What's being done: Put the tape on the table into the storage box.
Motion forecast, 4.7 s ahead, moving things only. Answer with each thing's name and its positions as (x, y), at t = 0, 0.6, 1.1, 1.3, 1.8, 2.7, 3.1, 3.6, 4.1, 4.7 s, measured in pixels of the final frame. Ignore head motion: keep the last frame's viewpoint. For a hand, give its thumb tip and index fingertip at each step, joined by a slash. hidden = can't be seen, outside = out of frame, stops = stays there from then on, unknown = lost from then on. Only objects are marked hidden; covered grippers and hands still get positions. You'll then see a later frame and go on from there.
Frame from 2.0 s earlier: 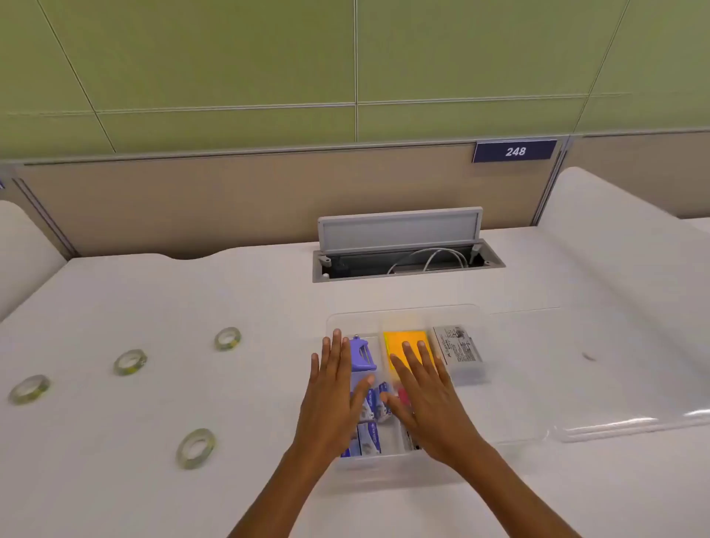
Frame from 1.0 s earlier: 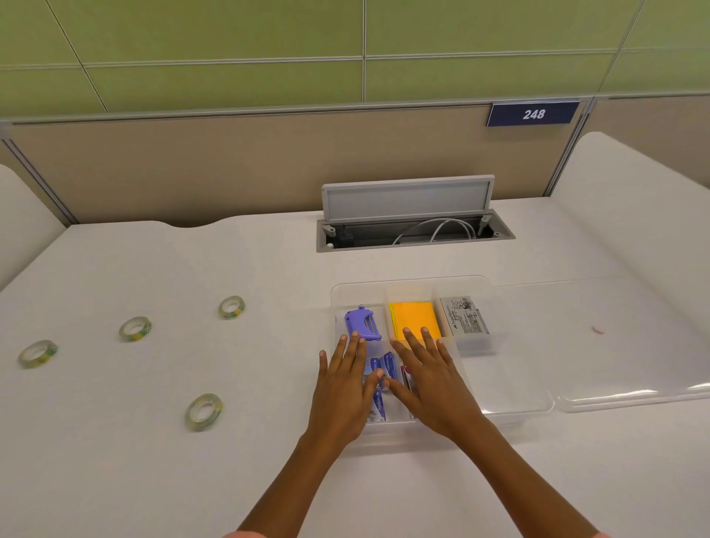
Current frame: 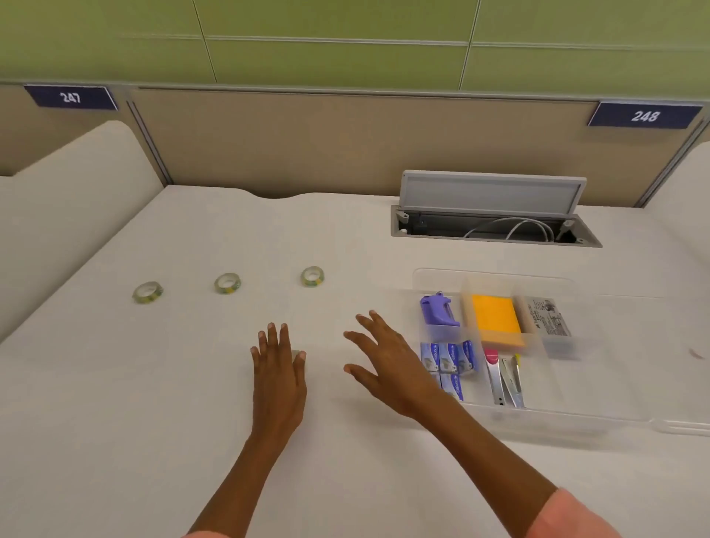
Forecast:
clear tape roll: (294, 365) (289, 366) (321, 365) (361, 339) (556, 331) (555, 364) (557, 366) (555, 367) (552, 366) (549, 365)
left hand: (299, 350)/(282, 321) (269, 369)/(258, 343) (295, 353)/(282, 327) (340, 340)/(328, 312) (464, 358)/(441, 318) (459, 361)/(442, 321) (458, 361)/(440, 321) (462, 359)/(442, 319) (416, 352)/(402, 316) (298, 342)/(278, 322)
right hand: (346, 363)/(345, 328) (297, 385)/(295, 361) (315, 375)/(321, 350) (357, 351)/(368, 313) (539, 347)/(554, 316) (549, 375)/(557, 351) (553, 374)/(554, 353) (549, 380)/(553, 354) (510, 338)/(506, 318) (343, 320)/(341, 300)

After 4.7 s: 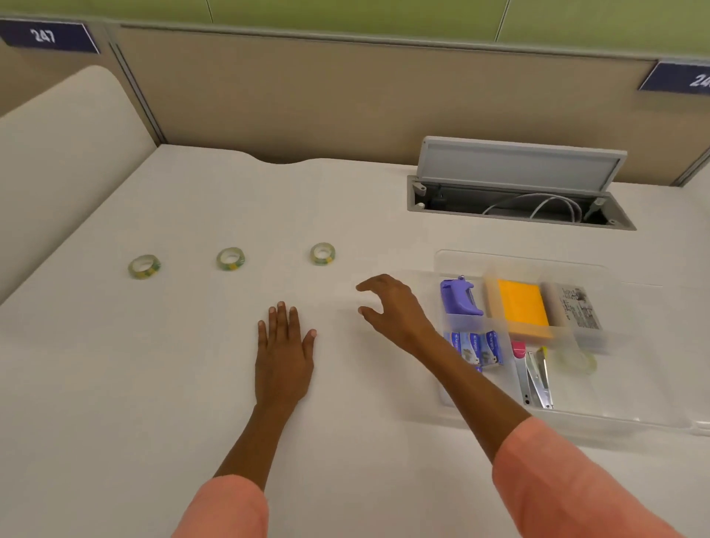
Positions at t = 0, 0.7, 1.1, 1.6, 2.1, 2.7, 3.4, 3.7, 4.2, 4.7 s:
clear tape roll: (323, 254) (329, 279) (351, 322) (423, 315) (594, 347) (582, 387) (584, 389) (584, 390) (584, 393) (584, 397)
left hand: (308, 330)/(287, 307) (305, 322)/(286, 299) (311, 329)/(294, 305) (398, 332)/(384, 302) (489, 356)/(472, 314) (485, 357)/(469, 318) (485, 357)/(469, 318) (485, 356)/(469, 317) (484, 354)/(467, 313) (387, 352)/(369, 317)
right hand: (358, 309)/(356, 286) (321, 304)/(325, 270) (341, 332)/(349, 293) (416, 331)/(433, 297) (587, 366)/(603, 329) (589, 406)/(600, 384) (593, 404)/(601, 385) (591, 406)/(600, 389) (589, 370)/(592, 353) (478, 340)/(475, 324)

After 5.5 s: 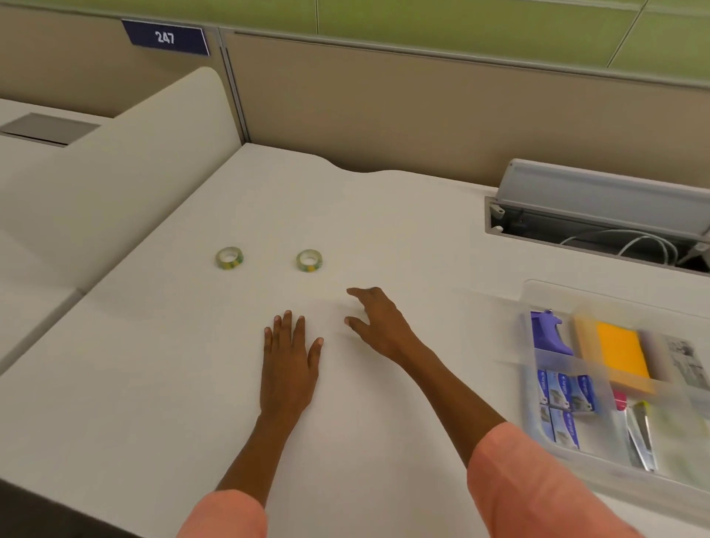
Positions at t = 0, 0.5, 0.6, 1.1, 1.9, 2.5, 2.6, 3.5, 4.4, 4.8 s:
clear tape roll: (309, 260) (308, 258) (308, 259) (347, 308) (533, 333) outside outside outside stops
left hand: (316, 338)/(297, 314) (316, 333)/(296, 311) (316, 333)/(297, 312) (316, 336)/(297, 316) (490, 363)/(472, 326) (594, 375)/(567, 338) (603, 375)/(575, 336) (598, 383)/(573, 343) (569, 379)/(541, 341) (406, 356)/(381, 330)
right hand: (348, 319)/(349, 290) (312, 291)/(308, 262) (309, 292)/(307, 262) (336, 315)/(351, 294) (536, 352)/(556, 320) outside outside outside (688, 398)/(693, 364) (492, 349)/(486, 318)

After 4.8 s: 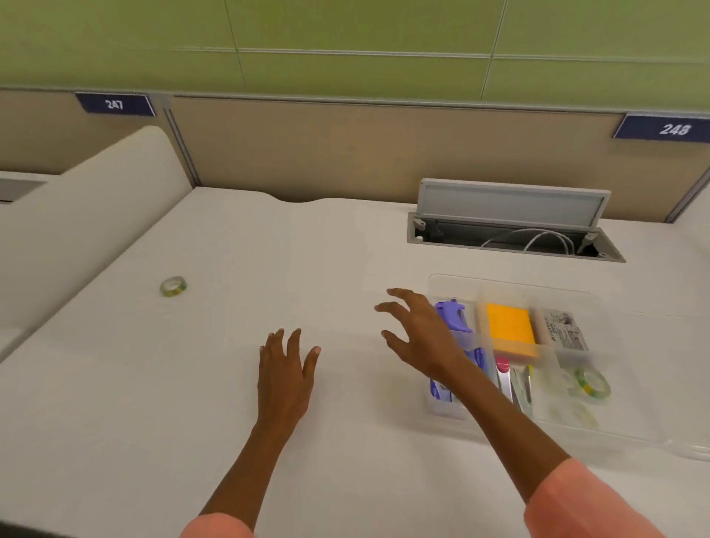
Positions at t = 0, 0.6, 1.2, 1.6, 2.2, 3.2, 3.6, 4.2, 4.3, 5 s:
clear tape roll: (173, 286) (173, 286) (172, 288) (225, 300) (287, 333) (600, 386) (591, 410) (592, 413) stops
left hand: (315, 349)/(296, 331) (200, 348)/(185, 336) (200, 344)/(184, 332) (215, 347)/(198, 333) (248, 356)/(232, 344) (514, 353)/(510, 320) (561, 378)/(578, 380) (582, 385)/(581, 383) (582, 387)/(579, 387) (574, 390)/(573, 387)
right hand: (383, 332)/(377, 307) (216, 319)/(213, 292) (176, 310)/(169, 283) (213, 313)/(220, 297) (278, 346)/(280, 316) (589, 399)/(606, 375) (585, 419)/(606, 397) (593, 390)/(580, 383) (590, 391)/(578, 383) (592, 398)/(581, 391)

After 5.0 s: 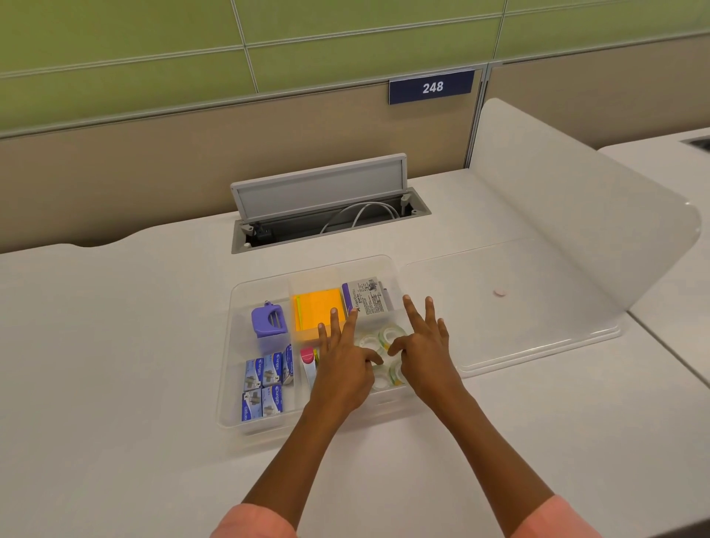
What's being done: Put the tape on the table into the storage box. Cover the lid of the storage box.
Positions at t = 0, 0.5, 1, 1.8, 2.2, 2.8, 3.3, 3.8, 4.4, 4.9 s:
clear plastic box lid: (506, 302) (506, 302) (506, 302) (504, 302) (504, 271) (350, 160) (322, 286) (331, 317) (334, 328) (331, 328)
left hand: (376, 355)/(380, 350) (376, 354)/(381, 354) (374, 352)/(380, 352) (365, 334)/(358, 311) (330, 329)/(324, 301) (219, 281)/(214, 268) (209, 326)/(215, 332) (224, 363)/(224, 363) (225, 380)/(217, 365) (273, 362)/(250, 327)
right hand: (396, 355)/(387, 352) (395, 354)/(389, 356) (398, 347)/(388, 347) (453, 356)/(458, 355) (498, 301)/(485, 281) (422, 220)/(455, 218) (406, 303)/(415, 305) (417, 341)/(425, 346) (416, 357)/(435, 349) (354, 336)/(386, 290)

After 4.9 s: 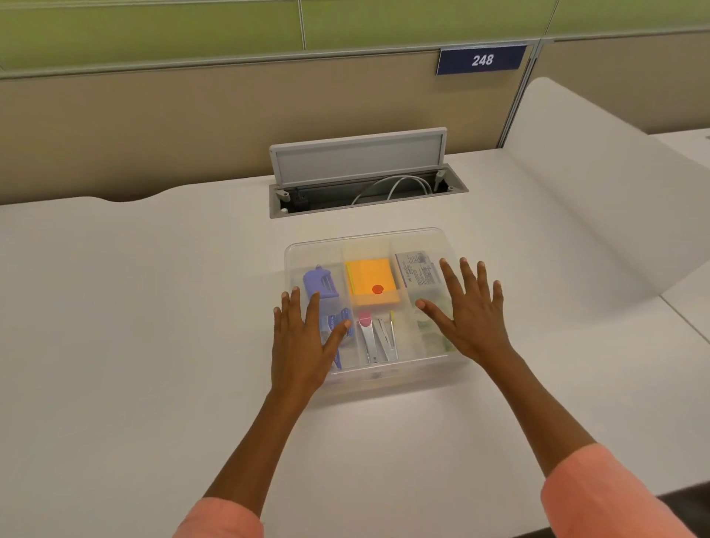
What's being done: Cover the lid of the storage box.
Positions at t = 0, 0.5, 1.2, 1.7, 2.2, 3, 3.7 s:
left hand: (344, 322)/(314, 289) (353, 327)/(309, 286) (343, 265)/(312, 240) (345, 265)/(308, 240) (327, 280)/(293, 258) (346, 318)/(288, 285) (350, 324)/(287, 295)
right hand: (425, 302)/(447, 261) (414, 313)/(442, 264) (401, 257)/(413, 222) (402, 254)/(410, 226) (411, 267)/(435, 231) (416, 306)/(451, 268) (415, 302)/(445, 262)

